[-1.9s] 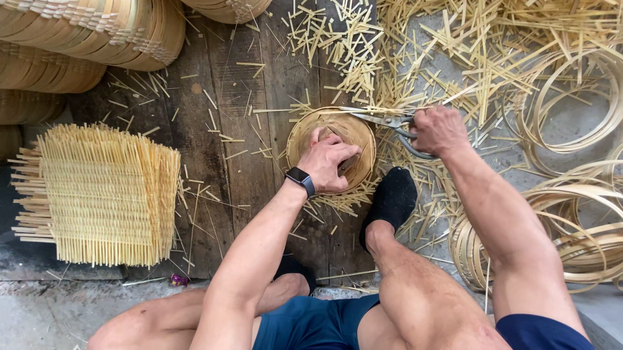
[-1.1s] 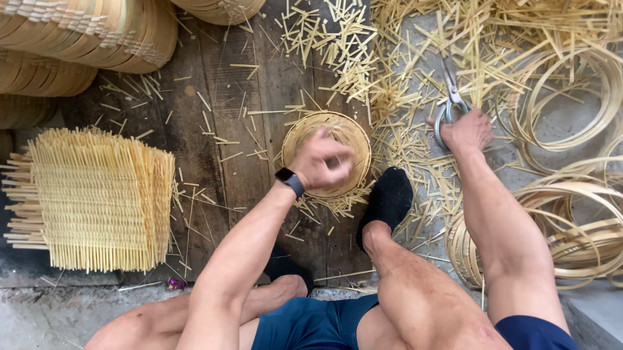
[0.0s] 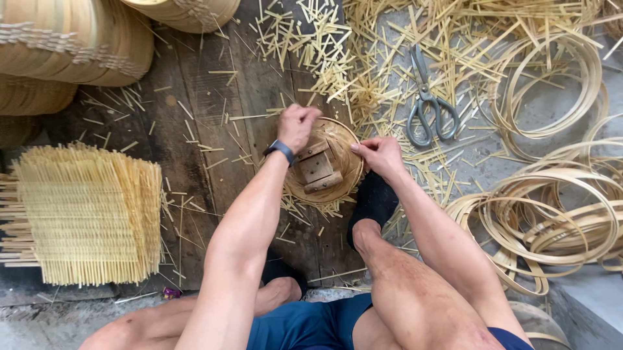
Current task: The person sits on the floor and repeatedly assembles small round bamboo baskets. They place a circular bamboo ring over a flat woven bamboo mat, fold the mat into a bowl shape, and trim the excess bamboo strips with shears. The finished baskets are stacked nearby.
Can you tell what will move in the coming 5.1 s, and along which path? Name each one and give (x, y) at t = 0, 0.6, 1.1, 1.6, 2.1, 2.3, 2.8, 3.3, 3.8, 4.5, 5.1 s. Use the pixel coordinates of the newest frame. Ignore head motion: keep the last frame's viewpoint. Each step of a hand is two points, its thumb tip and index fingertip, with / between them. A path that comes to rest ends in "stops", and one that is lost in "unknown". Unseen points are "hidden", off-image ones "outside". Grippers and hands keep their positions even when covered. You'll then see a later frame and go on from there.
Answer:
round wooden mold with handle blocks: (319, 162) (315, 163) (315, 146) (314, 142) (331, 142) (337, 138) (336, 140) (330, 144) (344, 155) (314, 141) (314, 141)
small round woven bamboo basket: (319, 160) (315, 163) (314, 146) (301, 135) (321, 131) (326, 128) (313, 123) (233, 133) (284, 143) (316, 133) (305, 139)
left hand: (317, 110)/(314, 107) (279, 153)/(273, 152) (295, 177)/(301, 175) (277, 167)/(271, 148) (301, 144)/(301, 124) (308, 140)/(306, 120) (284, 114)/(296, 101) (148, 113)/(185, 114) (221, 117)/(241, 117) (252, 131)/(267, 126) (308, 134)/(291, 115)
right hand: (352, 147)/(358, 149) (353, 159)/(354, 160) (347, 164)/(346, 173) (334, 165)/(366, 124) (326, 151)/(356, 127) (324, 154)/(347, 136) (332, 156)/(349, 135) (342, 166)/(344, 140) (346, 163)/(351, 150) (347, 195)/(346, 197) (368, 170)/(374, 161)

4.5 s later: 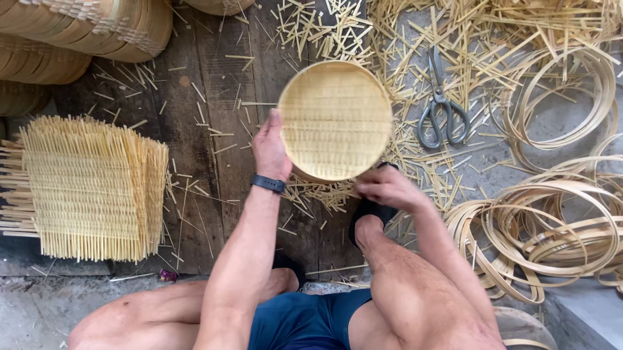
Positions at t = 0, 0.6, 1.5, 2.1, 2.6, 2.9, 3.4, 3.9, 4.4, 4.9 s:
small round woven bamboo basket: (334, 121) (326, 123) outside outside outside stops
woven bamboo mat: (80, 191) (80, 191) (80, 191) (80, 191) (80, 191) (67, 199) (32, 224) (321, 151) (319, 143) (324, 135)
left hand: (271, 113)/(285, 111) (328, 119)/(313, 98) outside outside (156, 183)/(97, 156) (135, 198)/(98, 185) (75, 192)/(70, 199) (325, 211)/(336, 192) (274, 150)/(270, 141) (277, 146)/(259, 131)
right hand: (359, 185)/(357, 187) (381, 162)/(387, 153) (379, 165)/(378, 158) (377, 165)/(377, 157) (373, 164)/(373, 158) (377, 157)/(367, 161) (379, 161)/(367, 163) (383, 145)/(373, 140) (365, 142)/(367, 133) (432, 113)/(438, 109)

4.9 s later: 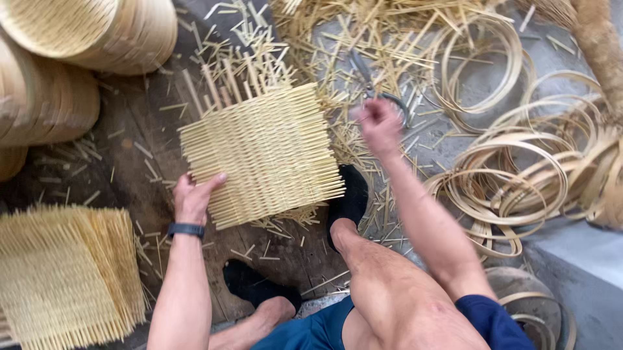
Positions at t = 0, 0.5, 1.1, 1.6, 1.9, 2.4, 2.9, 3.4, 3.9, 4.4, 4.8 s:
thin bamboo ring: hidden (528, 40) (348, 176) (283, 178) (264, 168) (278, 202) (250, 162) (266, 153) (266, 146) stops
left hand: (221, 177)/(202, 167) (175, 184)/(134, 179) (231, 150)/(266, 151) (197, 197)/(225, 199) (302, 243)/(286, 226) (200, 174)/(207, 196) (180, 167)/(187, 169) (223, 166)/(218, 160) (228, 163)/(221, 160) stops
right hand: (357, 110)/(362, 105) (518, 82)/(512, 85) (463, 109)/(453, 146) (375, 96)/(381, 134) (340, 140)/(324, 153) (320, 138)/(335, 163) (303, 141)/(306, 133) (311, 143)/(313, 133) (308, 130)/(309, 124) (306, 135)/(309, 127) (311, 135)/(312, 127)

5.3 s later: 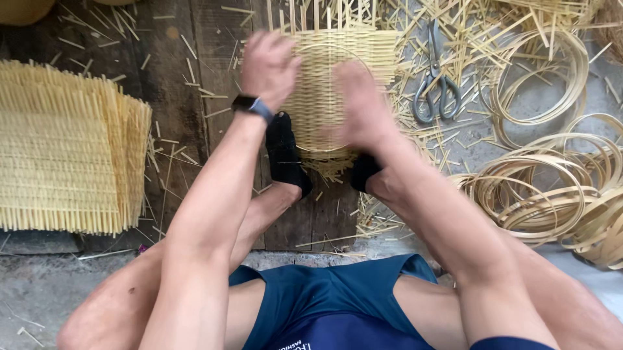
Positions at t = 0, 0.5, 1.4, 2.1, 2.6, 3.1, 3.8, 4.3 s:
grey metal shears: (435, 76) (435, 76) (435, 76) (435, 76) (435, 76) (432, 85) (428, 97) (418, 119)
woven bamboo mat: (326, 92) (333, 95) (328, 94) (324, 98) (329, 101) (335, 108) (318, 117) (313, 111)
thin bamboo ring: (328, 98) (335, 100) (328, 95) (325, 99) (330, 100) (335, 108) (317, 117) (312, 111)
left hand: (301, 60)/(294, 44) (325, 47)/(323, 46) (322, 33)/(316, 46) (316, 38)/(309, 38) (281, 74)/(277, 85) (322, 67)/(307, 38) (292, 155)/(297, 151) (333, 128)/(295, 77)
right hand: (318, 130)/(335, 67) (305, 150)/(307, 109) (341, 39)/(338, 39) (348, 31)/(347, 44) (282, 53)/(306, 55) (382, 28)/(385, 21) (422, 130)/(433, 120) (413, 147)/(415, 139)

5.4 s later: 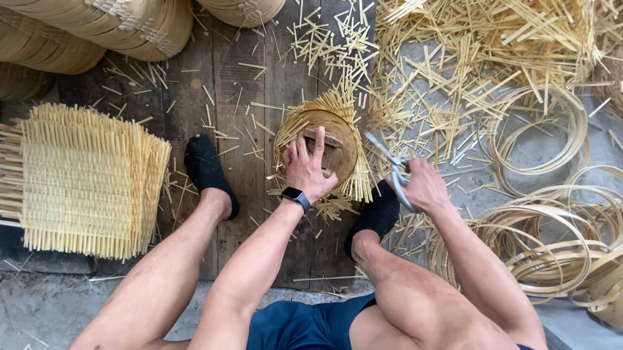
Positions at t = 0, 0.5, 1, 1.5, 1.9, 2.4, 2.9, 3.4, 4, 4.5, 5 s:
grey metal shears: (397, 167) (388, 153) (384, 141) (379, 141) (383, 140) (379, 141) (379, 140) (377, 138) (373, 138) stops
round wooden mold with handle blocks: (317, 149) (324, 151) (329, 157) (331, 160) (324, 157) (328, 157) (328, 159) (329, 163) (328, 161) (326, 163) (323, 163)
woven bamboo mat: (320, 149) (326, 151) (329, 157) (331, 160) (322, 156) (326, 157) (326, 159) (326, 162) stops
thin bamboo ring: (317, 149) (324, 151) (329, 157) (331, 160) (324, 157) (328, 157) (328, 159) (329, 163) (328, 161) (326, 163) (323, 163)
left hand: (333, 173)/(321, 124) (333, 176)/(331, 129) (327, 182)/(342, 136) (315, 184)/(353, 151) (343, 174)/(298, 134) (336, 178)/(309, 128) (332, 184)/(316, 128) (323, 194)/(331, 134) (341, 187)/(318, 132) (326, 194)/(335, 136) (343, 179)/(337, 141)
right hand: (387, 174)/(411, 170) (393, 160)/(407, 154) (392, 152)/(408, 143) (391, 153)/(406, 143) (390, 153)/(408, 144) (385, 159)/(407, 145) (391, 152)/(409, 143) (389, 154)/(407, 143) (382, 151)/(400, 133) (386, 151)/(401, 137) (390, 149)/(399, 140)

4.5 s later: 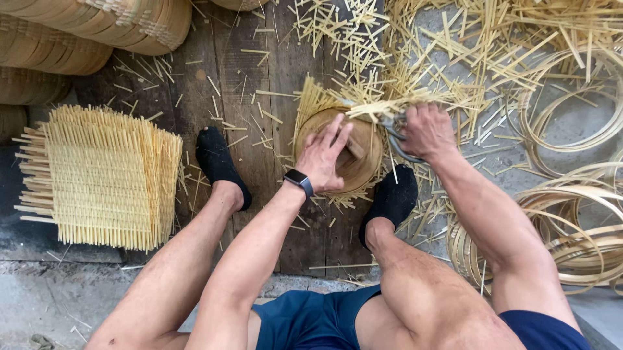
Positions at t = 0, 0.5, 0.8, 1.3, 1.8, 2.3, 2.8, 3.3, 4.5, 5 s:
grey metal shears: (390, 121) (390, 125) (388, 122) (382, 120) (380, 121) (480, 89) (462, 105) (445, 97) stops
round wooden mold with handle blocks: (338, 149) (334, 149) (335, 147) (337, 149) (335, 150) (334, 152) (336, 151) (340, 158) (340, 159) (340, 134)
woven bamboo mat: (338, 148) (334, 148) (335, 147) (337, 149) (335, 150) (334, 152) (336, 151) (340, 156) (340, 159) (340, 134)
thin bamboo ring: (338, 149) (334, 149) (335, 147) (337, 149) (335, 150) (334, 152) (336, 151) (340, 156) (340, 159) (340, 134)
left hand: (340, 181)/(347, 120) (356, 165)/(349, 126) (351, 171)/(358, 132) (354, 173)/(332, 118) (336, 187)/(351, 130) (334, 186)/(354, 135) (351, 182)/(353, 130) (349, 123)/(343, 112) (308, 138)/(301, 135) (323, 168)/(328, 166)
right hand: (404, 133)/(419, 118) (408, 131)/(418, 121) (398, 132)/(419, 118) (401, 135)/(410, 108) (404, 138)/(411, 118) (464, 106)/(472, 122) (445, 106)/(460, 111) (411, 141)/(421, 131) (378, 157)/(383, 156) (371, 159)/(369, 162)

